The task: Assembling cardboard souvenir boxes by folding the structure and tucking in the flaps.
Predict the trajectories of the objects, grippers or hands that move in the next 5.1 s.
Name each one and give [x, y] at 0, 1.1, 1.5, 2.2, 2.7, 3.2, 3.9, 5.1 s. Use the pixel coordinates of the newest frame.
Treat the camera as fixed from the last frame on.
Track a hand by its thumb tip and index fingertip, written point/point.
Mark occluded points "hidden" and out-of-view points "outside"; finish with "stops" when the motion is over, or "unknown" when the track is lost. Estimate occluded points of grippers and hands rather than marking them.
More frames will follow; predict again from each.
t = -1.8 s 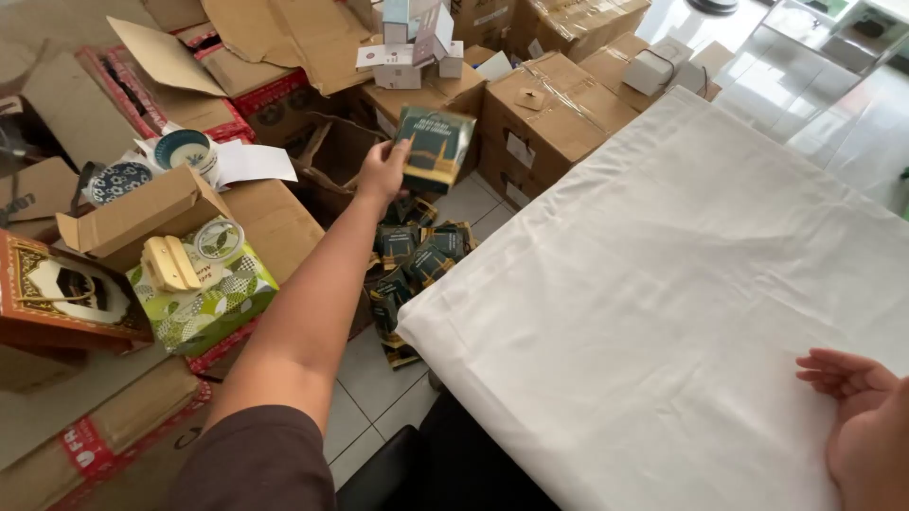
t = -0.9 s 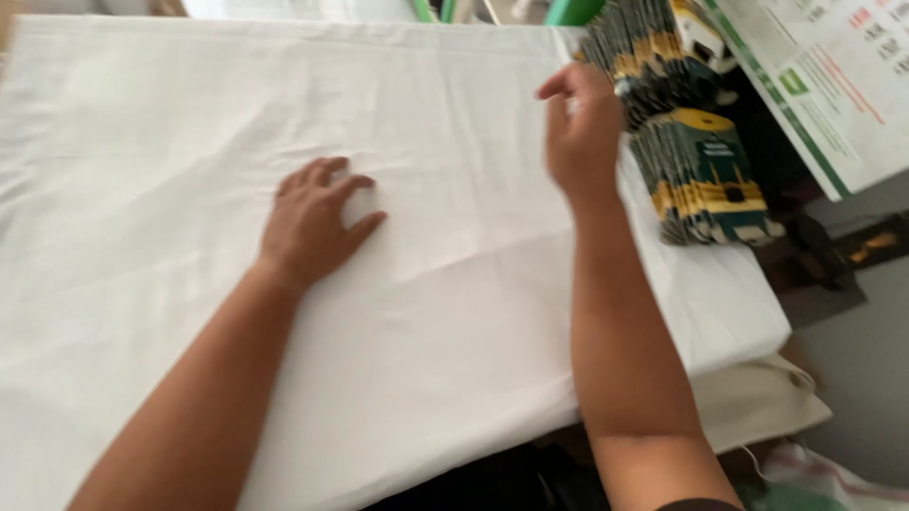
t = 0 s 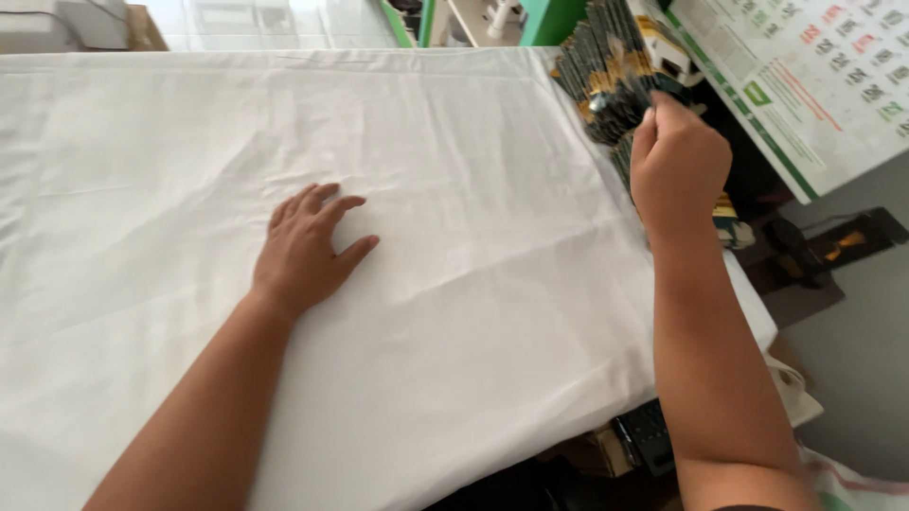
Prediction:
green and gold souvenir box: [721, 203] [306, 221] [284, 183] [319, 197] [322, 199] [319, 217] [325, 206] [321, 216]
left hand: [372, 239]/[359, 200] [215, 153]/[276, 166] [225, 180]/[235, 157] [270, 181]/[280, 186] [309, 212]/[279, 159] [355, 262]/[285, 148] [347, 236]/[280, 151] [271, 207]/[286, 195]
right hand: [647, 111]/[654, 92] [342, 193]/[332, 181] [331, 198]/[329, 213] [365, 186]/[356, 192] [361, 209]/[355, 153] [351, 256]/[334, 150] [362, 223]/[353, 176] [396, 184]/[381, 176]

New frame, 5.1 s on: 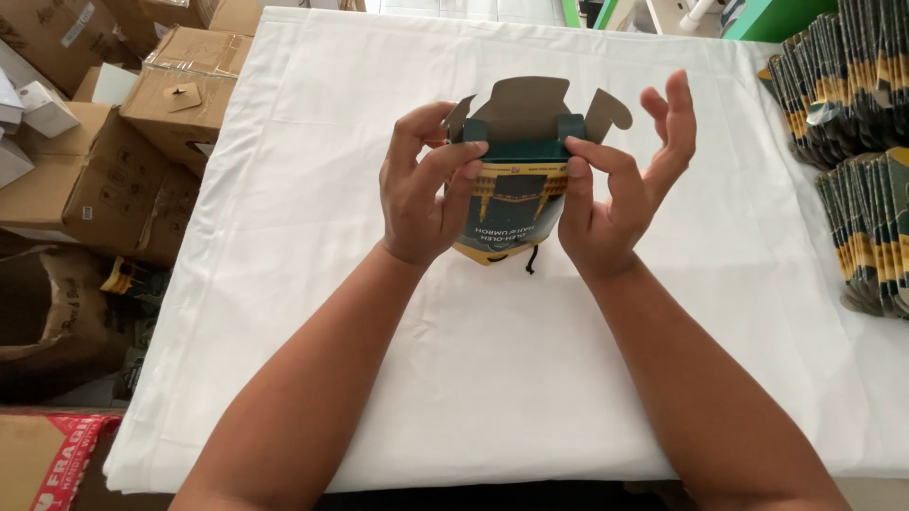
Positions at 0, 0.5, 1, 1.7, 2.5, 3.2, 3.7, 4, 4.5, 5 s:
green and gold souvenir box: [511, 173] [514, 181] [530, 179] [520, 180] [519, 180] [506, 160] [534, 165] [514, 172] [519, 178] [516, 168]
left hand: [464, 157]/[479, 149] [448, 142]/[469, 129] [527, 218]/[529, 166] [496, 214]/[506, 181] [496, 214]/[510, 188] [428, 133]/[432, 80] [540, 207]/[524, 144] [547, 232]/[538, 172] [527, 223]/[515, 173] [505, 203]/[508, 188]
right hand: [588, 157]/[568, 148] [590, 189]/[655, 130] [524, 244]/[571, 170] [527, 219]/[525, 185] [530, 204]/[538, 194] [542, 181]/[582, 136] [570, 155]/[574, 112] [551, 192]/[533, 177] [557, 204]/[561, 182] [536, 201]/[517, 185]

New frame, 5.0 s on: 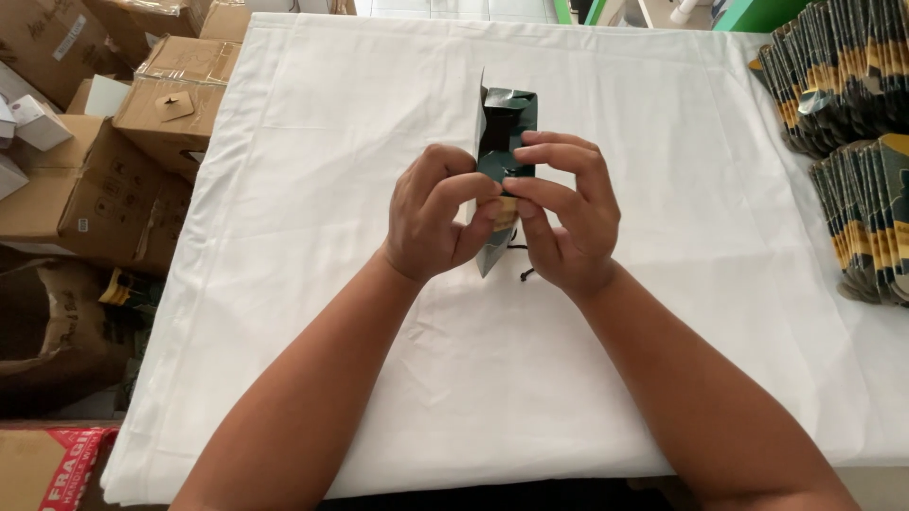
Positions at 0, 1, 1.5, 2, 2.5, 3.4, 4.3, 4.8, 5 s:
green and gold souvenir box: [504, 168] [515, 131] [513, 157] [516, 156] [518, 159] [522, 159] [508, 151] stops
left hand: [495, 202]/[497, 188] [466, 164]/[454, 137] [483, 178]/[480, 150] [497, 178]/[492, 155] [503, 183]/[495, 157] [492, 182]/[483, 151] [490, 165]/[495, 105] [499, 167]/[521, 135] [512, 169]/[526, 142]
right hand: [525, 200]/[506, 184] [529, 165]/[535, 136] [501, 170]/[521, 156] [523, 155]/[522, 169] [527, 158]/[529, 179] [529, 167]/[522, 149] [541, 159]/[534, 131] [543, 148]/[560, 130] [540, 145]/[557, 138]

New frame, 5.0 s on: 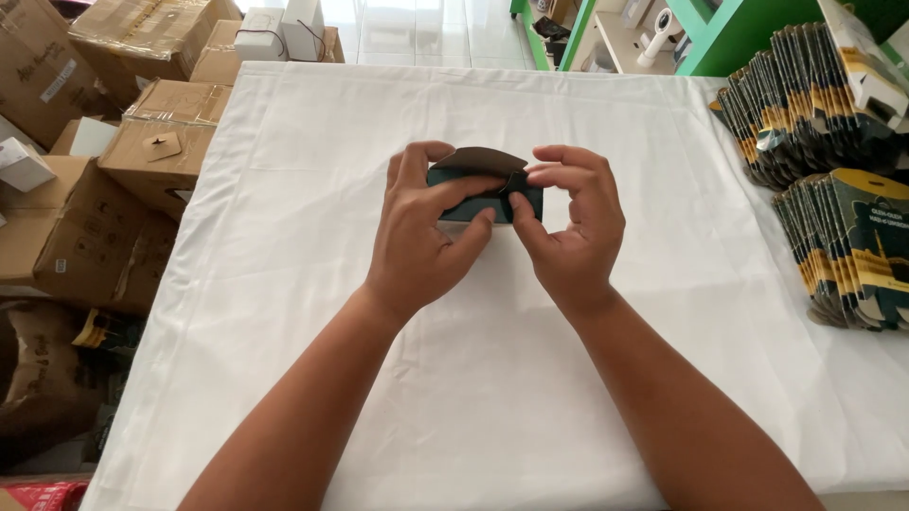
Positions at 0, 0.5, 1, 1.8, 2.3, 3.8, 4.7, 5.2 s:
green and gold souvenir box: [486, 193] [477, 190] [477, 195] [476, 187] [460, 183] [491, 229] [486, 207] [489, 197]
left hand: [488, 210]/[501, 184] [486, 207]/[489, 199] [452, 219]/[451, 175] [445, 184]/[421, 156] [482, 250]/[445, 170] [497, 302]/[464, 229] [488, 279]/[462, 203] [488, 236]/[440, 136]
right hand: [514, 187]/[529, 181] [499, 219]/[504, 198] [507, 215]/[510, 189] [483, 224]/[512, 171] [492, 232]/[477, 202] [508, 202]/[536, 195] [471, 265]/[505, 162] [506, 223]/[519, 156]

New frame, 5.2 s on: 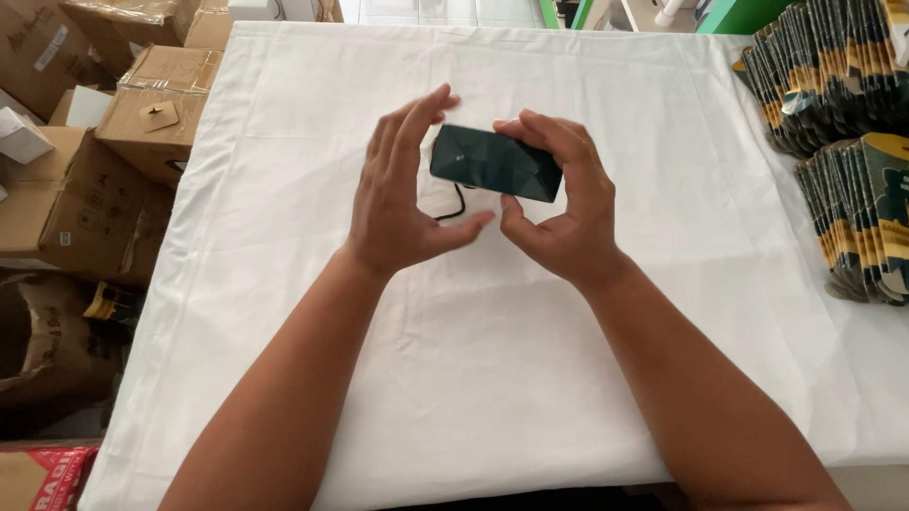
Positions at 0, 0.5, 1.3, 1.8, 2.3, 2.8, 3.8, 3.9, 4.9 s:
green and gold souvenir box: [494, 163] [491, 155] [469, 121] [499, 114] [473, 151] [472, 163] [478, 177] [483, 175] [487, 178]
left hand: [494, 205]/[441, 95] [475, 174]/[459, 121] [457, 155]/[418, 142] [479, 188]/[438, 151] [508, 222]/[431, 114] [496, 210]/[428, 133] [498, 198]/[482, 151] [494, 189]/[484, 136] [453, 168]/[446, 158]
right hand: [512, 192]/[527, 117] [517, 177]/[544, 112] [522, 192]/[560, 149] [538, 130]/[541, 134] [512, 227]/[518, 114] [508, 67]/[530, 59] [497, 193]/[500, 136] [497, 188]/[500, 127] [544, 163]/[556, 134]

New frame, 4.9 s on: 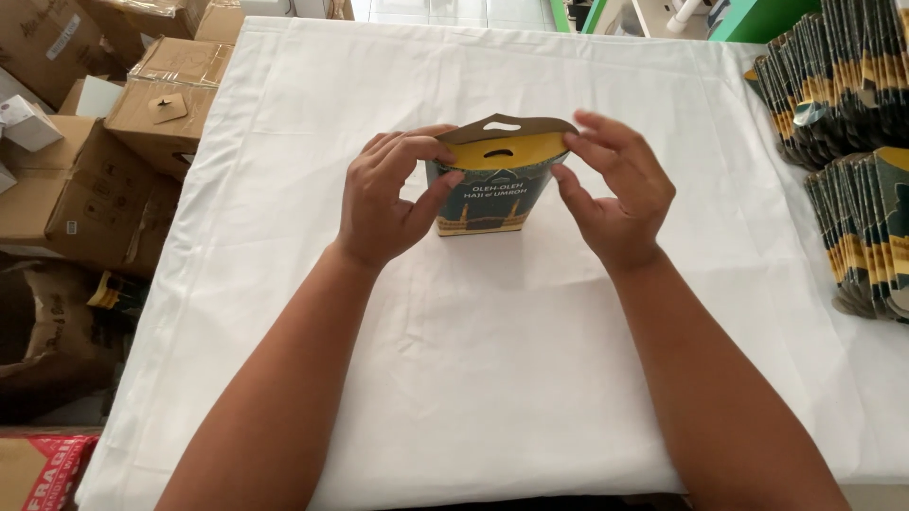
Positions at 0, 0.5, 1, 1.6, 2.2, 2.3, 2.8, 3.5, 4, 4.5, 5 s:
green and gold souvenir box: [493, 182] [490, 171] [483, 179] [488, 184] [497, 189] [503, 193] [502, 194] [491, 204] [486, 204] [491, 199] [495, 193]
left hand: [459, 170]/[453, 160] [478, 163]/[445, 127] [480, 177]/[481, 125] [472, 149]/[487, 142] [481, 164]/[487, 165] [502, 177]/[490, 171] [450, 158]/[480, 163] [487, 206]/[480, 177] [469, 203]/[480, 169] [463, 200]/[479, 159] [462, 186]/[455, 158]
right hand: [551, 167]/[564, 139] [525, 180]/[560, 120] [520, 177]/[536, 124] [551, 163]/[549, 113] [532, 163]/[516, 159] [520, 167]/[523, 168] [553, 162]/[518, 172] [503, 175]/[511, 171] [514, 140]/[495, 93] [491, 162]/[492, 170] [535, 60]/[535, 8]

